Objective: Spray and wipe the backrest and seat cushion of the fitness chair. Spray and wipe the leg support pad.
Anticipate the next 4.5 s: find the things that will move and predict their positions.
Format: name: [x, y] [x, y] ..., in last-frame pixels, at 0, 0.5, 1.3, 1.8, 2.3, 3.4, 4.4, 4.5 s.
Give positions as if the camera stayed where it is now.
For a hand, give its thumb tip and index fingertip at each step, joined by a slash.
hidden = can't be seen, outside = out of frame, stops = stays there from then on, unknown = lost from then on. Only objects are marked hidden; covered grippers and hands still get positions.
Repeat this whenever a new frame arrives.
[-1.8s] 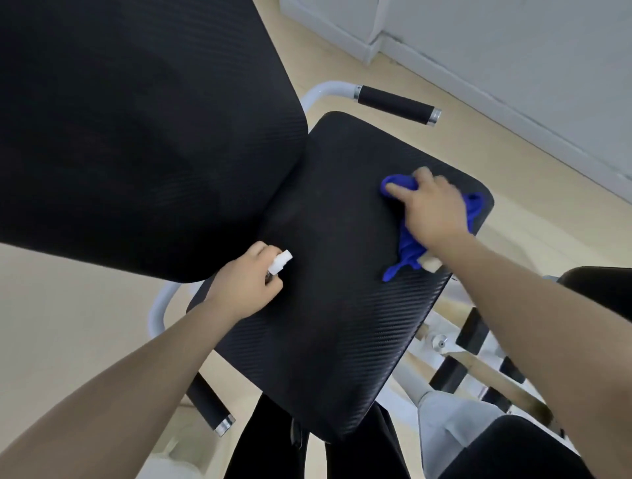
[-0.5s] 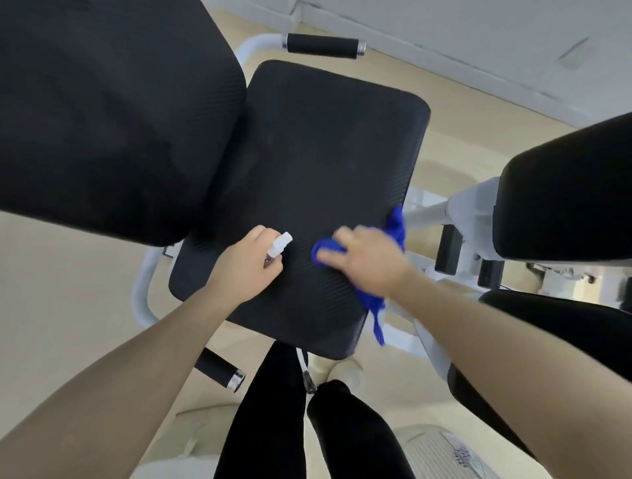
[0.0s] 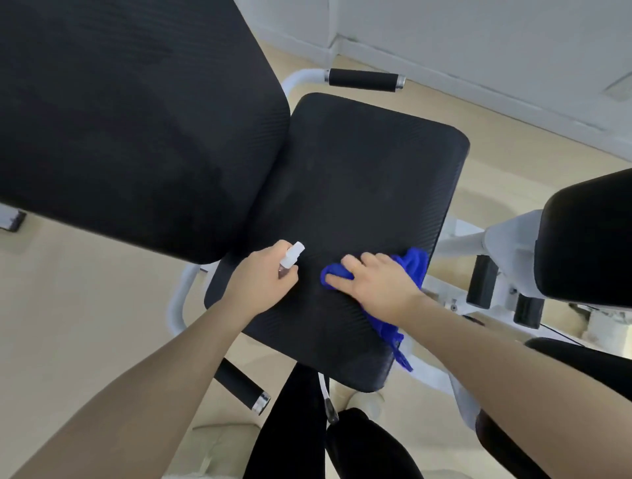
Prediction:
small clear spray bottle: [286, 263] [284, 228] [266, 187] [393, 233] [530, 374] [535, 383] [540, 383] [550, 390]
blue cloth: [390, 291] [361, 250] [345, 236] [482, 285] outside [608, 465] outside [629, 438]
black oval leg pad: [563, 405] [563, 405] [563, 405] [563, 405] [610, 430] outside outside outside
left hand: [292, 264]/[289, 259] [290, 225]/[292, 212] [267, 190]/[270, 156] [409, 232]/[428, 203] [563, 383]/[592, 360] [541, 394]/[574, 386] [548, 391]/[589, 397] [551, 394]/[587, 398]
right hand: [362, 289]/[340, 277] [328, 260]/[313, 235] [314, 267]/[294, 260] [484, 227]/[468, 214] outside [625, 474]/outside outside outside

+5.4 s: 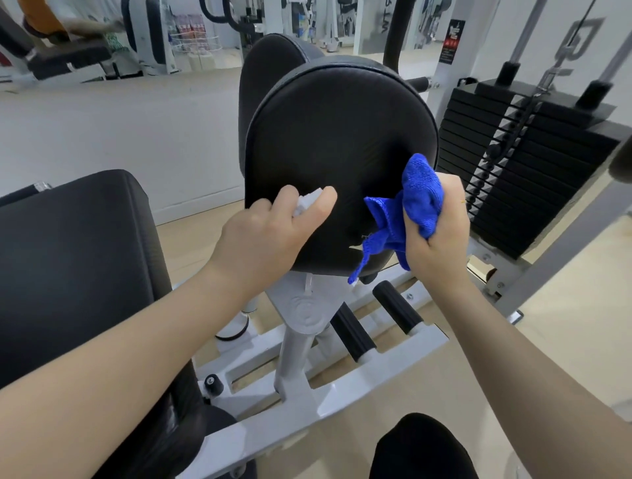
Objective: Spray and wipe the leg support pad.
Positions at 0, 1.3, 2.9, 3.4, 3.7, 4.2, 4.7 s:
small clear spray bottle: [304, 205] [301, 256] [222, 233] stops
blue cloth: [407, 209] [408, 211] [303, 222] [292, 220] [317, 173] [324, 153] [387, 159]
black oval leg pad: [341, 166] [333, 168] [314, 166] [309, 163] [318, 171] [311, 171] [316, 173]
left hand: [280, 210]/[313, 180] [279, 243]/[318, 239] [253, 181]/[248, 187] [250, 180]/[245, 187] [266, 190]/[253, 183] [262, 193]/[249, 186] [263, 191]/[249, 180]
right hand: [413, 204]/[411, 182] [415, 201]/[413, 180] [275, 186]/[297, 196] [265, 190]/[286, 199] [303, 128]/[323, 126] [334, 114]/[325, 67] [412, 89]/[413, 52]

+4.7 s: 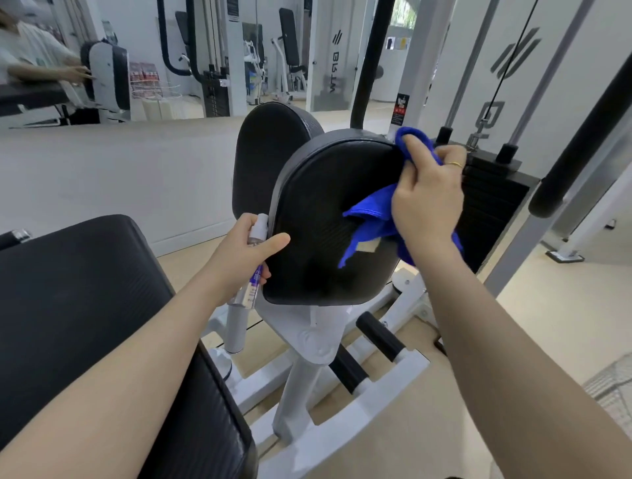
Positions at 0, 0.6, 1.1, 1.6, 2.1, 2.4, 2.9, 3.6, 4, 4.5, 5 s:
small clear spray bottle: [252, 269] [250, 271] [251, 267] [248, 270] [247, 271] [249, 268] [250, 266] [238, 274] [239, 272] [252, 260] [253, 260]
blue cloth: [390, 205] [304, 201] [344, 199] [376, 307] [370, 286] [367, 241] [364, 237] [345, 242] [336, 243] [350, 274] [370, 299]
black oval leg pad: [341, 217] [345, 220] [342, 219] [344, 219] [344, 215] [347, 212] [348, 212] [340, 212] [339, 213] [353, 217] [358, 222]
left hand: [287, 232]/[271, 223] [280, 234]/[273, 234] [287, 232]/[275, 227] [284, 233]/[269, 226] [281, 235]/[264, 226] [284, 232]/[270, 223] [285, 232]/[275, 223] [245, 220]/[256, 243] [242, 214]/[262, 244] [259, 202]/[273, 245] [263, 203]/[280, 237]
right hand: [409, 157]/[406, 132] [320, 156]/[309, 135] [359, 144]/[352, 121] [393, 270]/[377, 259] [399, 254]/[403, 237] [338, 213]/[334, 185] [360, 211]/[351, 188] [271, 232]/[286, 227] [281, 239]/[270, 225] [300, 266]/[284, 257] [352, 292]/[349, 275]

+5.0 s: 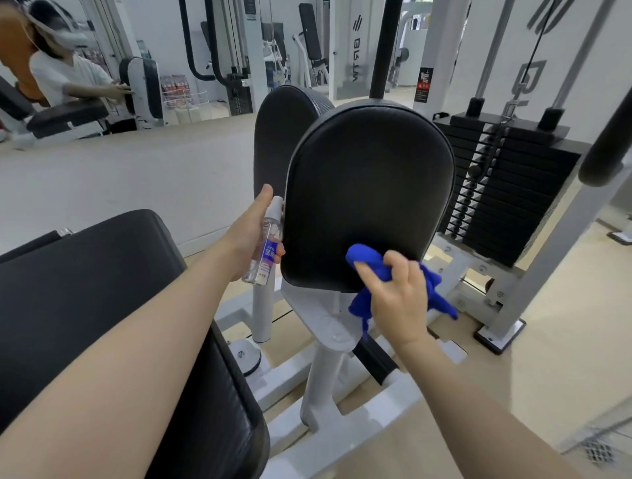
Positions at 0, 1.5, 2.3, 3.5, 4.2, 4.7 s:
small clear spray bottle: [265, 244] [262, 251] [266, 244] [235, 125] [257, 134] [269, 166]
blue cloth: [390, 281] [331, 180] [387, 276] [335, 161] [332, 147] [333, 149]
black oval leg pad: [367, 196] [360, 199] [362, 192] [417, 194] stops
black oval leg pad: [283, 133] [283, 133] [283, 133] [292, 135] [273, 146] [272, 146]
left hand: [272, 185]/[292, 221] [273, 196]/[290, 218] [267, 188]/[288, 209] [241, 93]/[236, 80] [235, 135]/[267, 124] [256, 169]/[277, 162]
right hand: [371, 276]/[365, 257] [339, 115]/[324, 95] [360, 268]/[352, 268] [330, 124]/[348, 125] [322, 121]/[323, 123] [322, 121]/[320, 122]

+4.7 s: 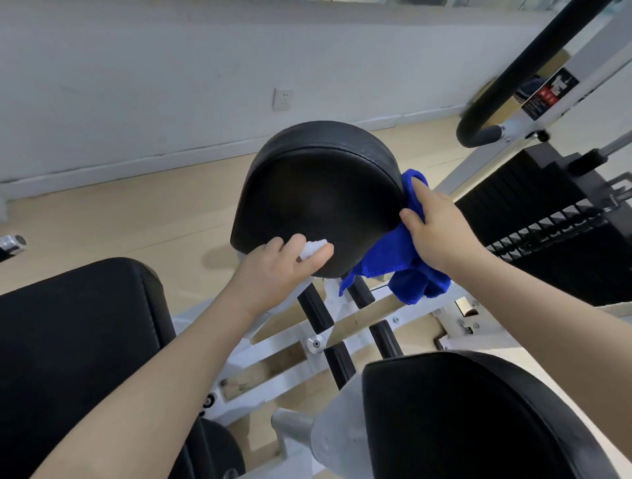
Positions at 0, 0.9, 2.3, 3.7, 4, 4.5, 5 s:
small clear spray bottle: [309, 251] [302, 265] [238, 145] [235, 174] [236, 184] [221, 179] [227, 182]
blue cloth: [400, 252] [392, 253] [319, 230] [343, 192] [297, 263] [265, 277] [258, 270]
black oval leg pad: [318, 196] [317, 197] [311, 170] [304, 160] [304, 168] [304, 174] [313, 181]
left hand: [291, 258]/[320, 243] [291, 284]/[314, 240] [286, 161]/[265, 152] [279, 176]/[271, 140] [276, 185]/[265, 121] [266, 175]/[265, 141] [266, 153]/[272, 135]
right hand: [402, 204]/[397, 189] [402, 204]/[406, 181] [354, 214]/[370, 209] [375, 169]/[390, 150] [315, 253]/[330, 238] [283, 262]/[320, 253] [254, 275]/[246, 258]

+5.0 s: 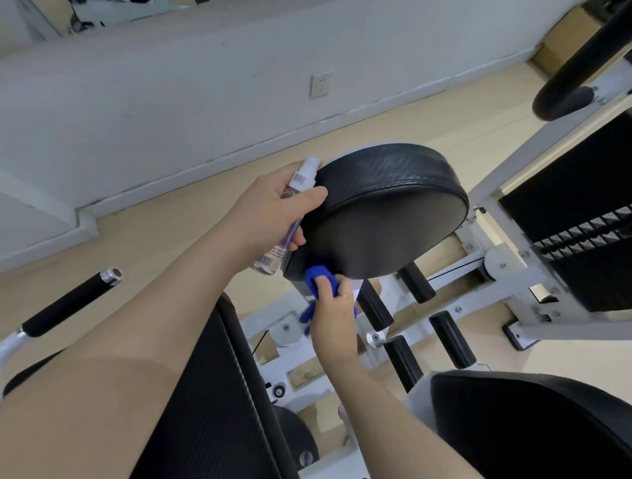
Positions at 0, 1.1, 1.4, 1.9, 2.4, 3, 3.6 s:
small clear spray bottle: [286, 219] [276, 241] [281, 237] [281, 240] [289, 241] [237, 309] [231, 283]
blue cloth: [319, 288] [395, 181] [452, 242] [404, 271] [418, 286] [403, 242] [279, 338]
black oval leg pad: [375, 212] [357, 218] [369, 216] [372, 211] [381, 211] [345, 224] [340, 234]
left hand: [323, 186]/[326, 164] [310, 224]/[315, 197] [329, 232]/[323, 180] [324, 236]/[314, 179] [330, 237]/[334, 187] [229, 248]/[281, 237] [229, 219]/[286, 228]
right hand: [315, 294]/[307, 277] [375, 178]/[345, 159] [472, 214]/[445, 199] [423, 246]/[405, 230] [425, 244]/[409, 233] [341, 276]/[314, 267] [295, 363]/[290, 318]

